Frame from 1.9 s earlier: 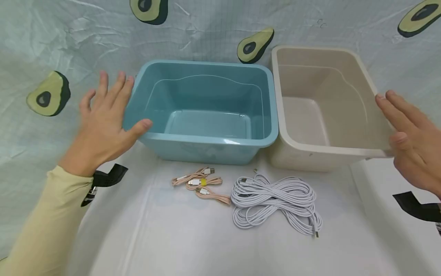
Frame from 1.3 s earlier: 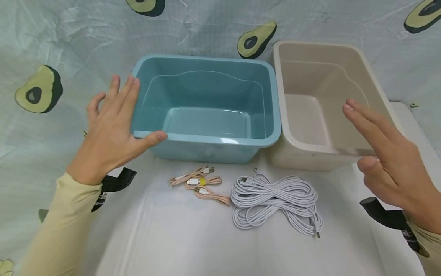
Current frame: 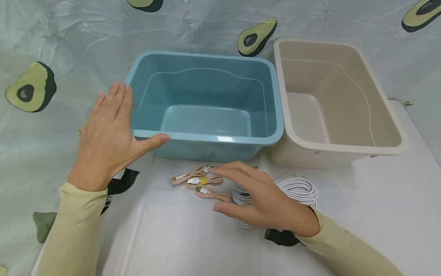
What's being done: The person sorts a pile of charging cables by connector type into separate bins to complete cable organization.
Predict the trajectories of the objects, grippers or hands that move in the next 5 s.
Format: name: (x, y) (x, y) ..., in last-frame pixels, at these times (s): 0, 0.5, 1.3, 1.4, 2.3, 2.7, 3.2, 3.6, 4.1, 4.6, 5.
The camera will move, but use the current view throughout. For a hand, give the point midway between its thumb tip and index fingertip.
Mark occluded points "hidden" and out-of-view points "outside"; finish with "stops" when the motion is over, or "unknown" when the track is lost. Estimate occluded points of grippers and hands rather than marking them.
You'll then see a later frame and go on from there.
right hand: (210, 189) (203, 189) (206, 196) (206, 196) (208, 196) (209, 194) (210, 198) (210, 197) (208, 198) (207, 200) (206, 201)

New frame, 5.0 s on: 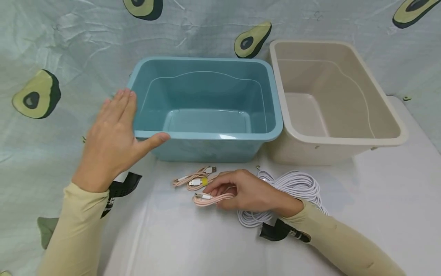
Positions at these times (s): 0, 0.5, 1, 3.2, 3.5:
coiled pink USB cable: (215, 199) (222, 199) (230, 195) hidden (231, 54)
right hand: (208, 200) (216, 200) (224, 196) unknown

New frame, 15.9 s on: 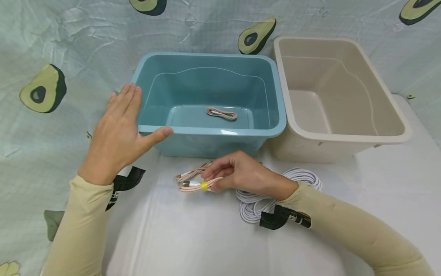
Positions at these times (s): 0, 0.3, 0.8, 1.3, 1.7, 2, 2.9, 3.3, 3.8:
pink USB cable with yellow tie: (204, 186) (206, 187) (208, 181) (205, 176) (205, 167) (204, 155) (209, 94) (208, 76) (206, 65)
right hand: (204, 183) (206, 184) (209, 179) (206, 173) (207, 163) (207, 152) (211, 92) (209, 74) (208, 63)

